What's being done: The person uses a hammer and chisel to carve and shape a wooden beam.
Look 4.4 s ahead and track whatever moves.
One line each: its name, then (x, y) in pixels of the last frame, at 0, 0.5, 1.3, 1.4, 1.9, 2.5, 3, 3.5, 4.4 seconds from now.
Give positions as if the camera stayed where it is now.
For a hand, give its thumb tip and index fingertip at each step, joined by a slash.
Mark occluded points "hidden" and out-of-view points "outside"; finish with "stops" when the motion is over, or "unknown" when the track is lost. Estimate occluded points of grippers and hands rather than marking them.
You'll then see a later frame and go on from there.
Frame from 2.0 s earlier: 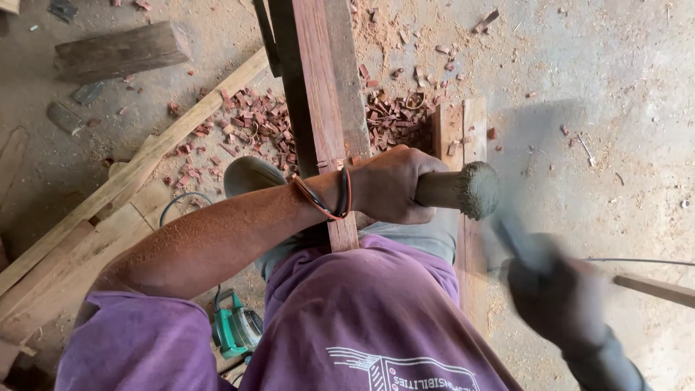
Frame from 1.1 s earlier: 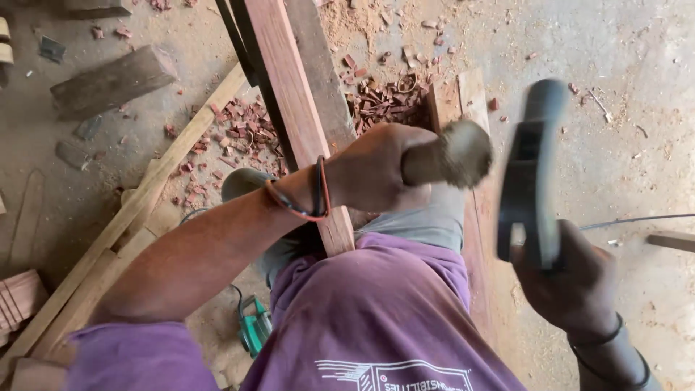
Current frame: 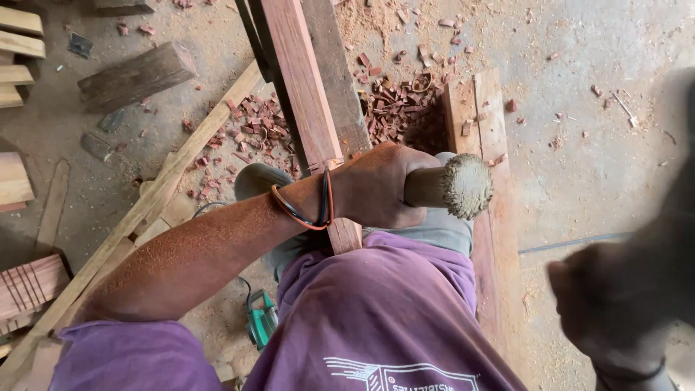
wooden-handled chisel: (429, 188) (424, 191) (423, 192) (425, 195) (432, 201) (425, 200) (417, 193) (419, 198) (431, 194)
claw hammer: (668, 239) (679, 292) (683, 275) (679, 268) (500, 224) (538, 200) (546, 200) (502, 213) (661, 287)
left hand: (416, 212)/(427, 190) (416, 213)/(427, 198) (416, 216)/(423, 198) (420, 216)/(421, 200) (424, 225)/(426, 208) (416, 224)/(428, 203) (406, 216)/(416, 198) (407, 212)/(416, 199) (422, 213)/(423, 198)
right hand: (554, 269)/(566, 265) (564, 268)/(582, 264) (601, 271)/(619, 254) (589, 267)/(609, 259) (510, 264)/(520, 259) (529, 262)/(547, 265) (529, 258)/(551, 259) (503, 262)/(534, 271) (635, 285)/(658, 288)

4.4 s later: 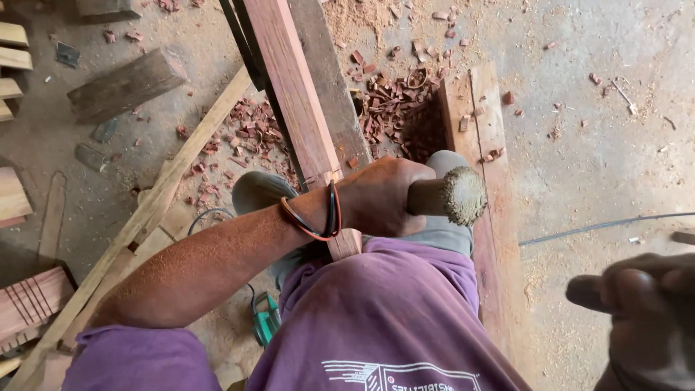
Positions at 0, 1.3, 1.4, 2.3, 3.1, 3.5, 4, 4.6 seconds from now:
wooden-handled chisel: (430, 197) (426, 198) (425, 200) (415, 196) (398, 201) (389, 196) (376, 196) (346, 195)
claw hammer: (662, 288) (671, 311) (662, 288) (659, 282) (455, 213) (436, 222) (416, 217) (486, 188)
left hand: (421, 216)/(423, 201) (418, 220)/(418, 204) (417, 217)/(418, 205) (405, 211)/(404, 202) (396, 216)/(405, 201) (395, 221)/(418, 200) (386, 226)/(401, 201) (362, 213)/(351, 190)
right hand: (637, 285)/(659, 289) (596, 274)/(622, 265) (551, 289)/(559, 266) (550, 263)/(563, 260) (478, 263)/(489, 255) (480, 261)/(484, 255) (465, 254)/(474, 241) (496, 233)/(511, 223)

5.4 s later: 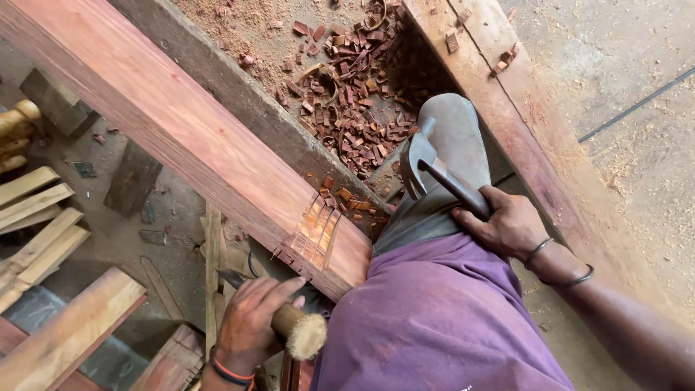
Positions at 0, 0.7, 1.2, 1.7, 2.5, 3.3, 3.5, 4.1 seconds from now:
wooden-handled chisel: (282, 315) (308, 282) (323, 259) (340, 212) hidden hidden hidden (313, 205)
claw hammer: (440, 175) (440, 165) (403, 322) (397, 259) (417, 304) (396, 254) (383, 235) (387, 220)
left hand: (299, 304)/(301, 278) (343, 281)/(333, 266) (348, 276)/(343, 253) (365, 248)/(353, 242) (338, 202)/(332, 198) (336, 194)/(332, 189) (335, 195)/(332, 189) (339, 202)/(338, 195)
right hand: (458, 216)/(479, 212) (462, 209)/(482, 203) (513, 341)/(515, 273) (480, 300)/(499, 260) (535, 370)/(528, 292) (480, 308)/(499, 268) (450, 277)/(473, 248) (460, 272)/(490, 244)

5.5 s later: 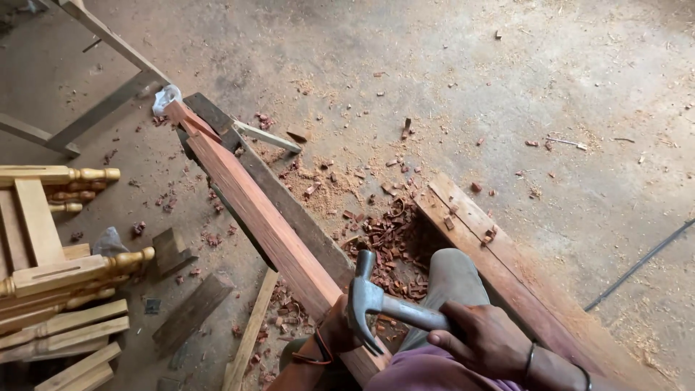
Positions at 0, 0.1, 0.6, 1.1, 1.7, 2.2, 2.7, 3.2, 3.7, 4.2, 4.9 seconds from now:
wooden-handled chisel: hidden hidden (361, 313) (338, 296) (334, 320) (340, 317) (298, 302) (339, 295) (395, 295) (391, 288) (386, 295)
claw hammer: (393, 307) (396, 311) (431, 292) (445, 279) (463, 294) (467, 289) (468, 285) (469, 287) (496, 302) (518, 249) (490, 274)
left hand: (380, 324)/(381, 307) (382, 324)/(382, 304) (378, 324)/(371, 300) (368, 303)/(364, 299) (364, 322)/(361, 317) (368, 316)/(365, 310) (316, 309)/(300, 284) (368, 321)/(360, 290) (404, 317)/(396, 295) (400, 311)/(395, 292) (393, 320)/(389, 300)
right hand: (433, 337)/(450, 326) (434, 344)/(446, 328) (453, 326)/(474, 323) (461, 312)/(480, 315) (479, 331)/(489, 329) (481, 324)/(486, 318) (476, 314)/(492, 323) (476, 316)/(494, 324) (484, 317)/(493, 314) (542, 280)/(534, 295) (519, 325)/(533, 328)

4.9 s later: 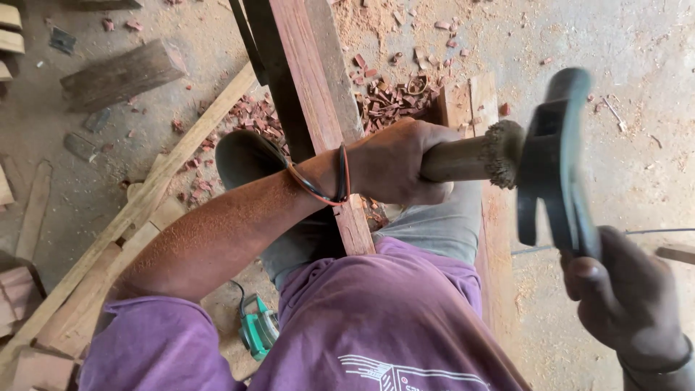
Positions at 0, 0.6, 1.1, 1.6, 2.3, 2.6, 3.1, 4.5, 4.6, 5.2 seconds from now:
wooden-handled chisel: (451, 161) (438, 158) (431, 158) (410, 142) (444, 162) (433, 161) (426, 161) (422, 169) (428, 172) (435, 173)
claw hammer: (565, 195) (641, 178) (667, 188) (513, 180) (626, 193) (519, 185) (499, 182) (616, 178) (586, 172) outside
left hand: (443, 191)/(447, 168) (429, 188)/(434, 169) (423, 190)/(432, 170) (415, 172)/(416, 158) (437, 189)/(437, 173) (432, 189)/(429, 173) (428, 189)/(421, 172) (425, 202)/(432, 185) (427, 205)/(434, 188) (434, 200)/(444, 181)
right hand: (573, 254)/(565, 261) (589, 254)/(572, 255) (594, 270)/(574, 260) (533, 253)/(546, 242) (618, 274)/(583, 263) (532, 263)/(552, 268) (513, 253)/(532, 263) (627, 262)/(595, 261) (603, 261)/(584, 260) (603, 286)/(579, 289)

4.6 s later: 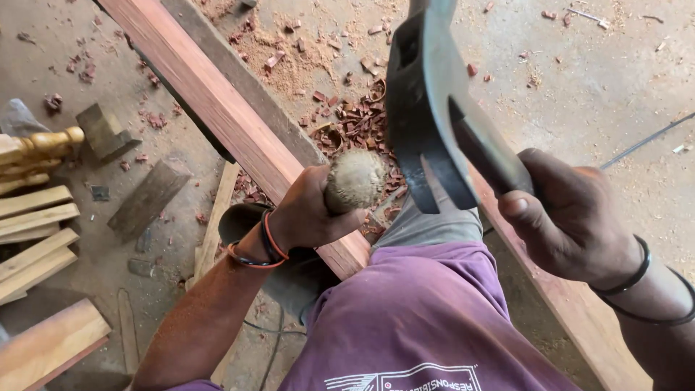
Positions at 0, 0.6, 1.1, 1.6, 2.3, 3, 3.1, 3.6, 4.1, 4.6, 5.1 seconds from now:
wooden-handled chisel: (350, 185) (355, 183) (357, 176) (359, 176) (338, 191) (349, 191) (347, 190) (353, 189) (338, 189) (340, 192) (332, 189)
claw hammer: (462, 125) (615, 141) (453, 142) (567, 133) (396, 183) (406, 186) (412, 182) (429, 168) (430, 158) (468, 156) (409, 154)
left hand: (363, 213)/(364, 195) (364, 206)/(368, 186) (364, 198)/(363, 182) (364, 201)/(359, 187) (371, 207)/(367, 190) (376, 204)/(370, 190) (376, 207)/(370, 189) (365, 210)/(359, 191) (356, 216)/(358, 198) (355, 217)/(358, 201) (355, 208)/(358, 191)
right hand: (507, 202)/(515, 203) (543, 221)/(536, 230) (499, 214)/(519, 218) (524, 206)/(529, 219) (448, 236)/(473, 221) (472, 236)/(491, 226) (471, 237)/(491, 226) (473, 231)/(489, 222) (479, 235)/(489, 210) (487, 233)/(497, 217) (472, 230)/(486, 208)

